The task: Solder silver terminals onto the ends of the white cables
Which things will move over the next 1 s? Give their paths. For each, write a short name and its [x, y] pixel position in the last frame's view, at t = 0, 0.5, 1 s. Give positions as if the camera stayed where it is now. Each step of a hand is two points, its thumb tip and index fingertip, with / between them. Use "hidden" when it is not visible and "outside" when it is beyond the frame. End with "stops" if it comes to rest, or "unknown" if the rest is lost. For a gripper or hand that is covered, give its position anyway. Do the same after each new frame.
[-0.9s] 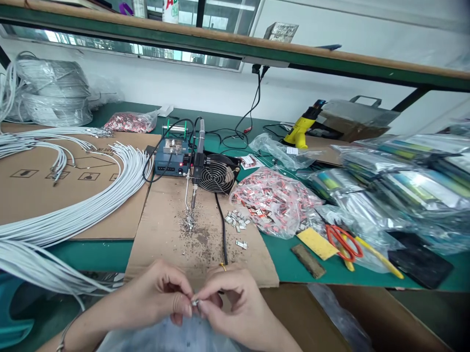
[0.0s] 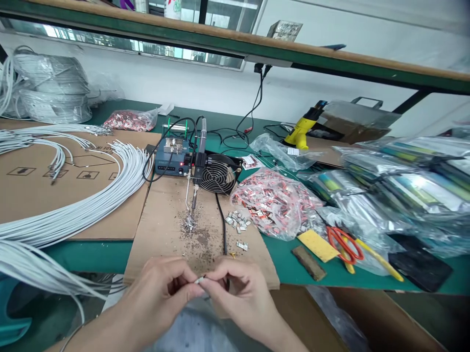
left hand: [205, 283]/[190, 299] [201, 278]/[193, 292] [201, 284]/[186, 290]
right hand: [200, 279]/[206, 292] [197, 272]/[201, 289] [193, 271]/[197, 277]

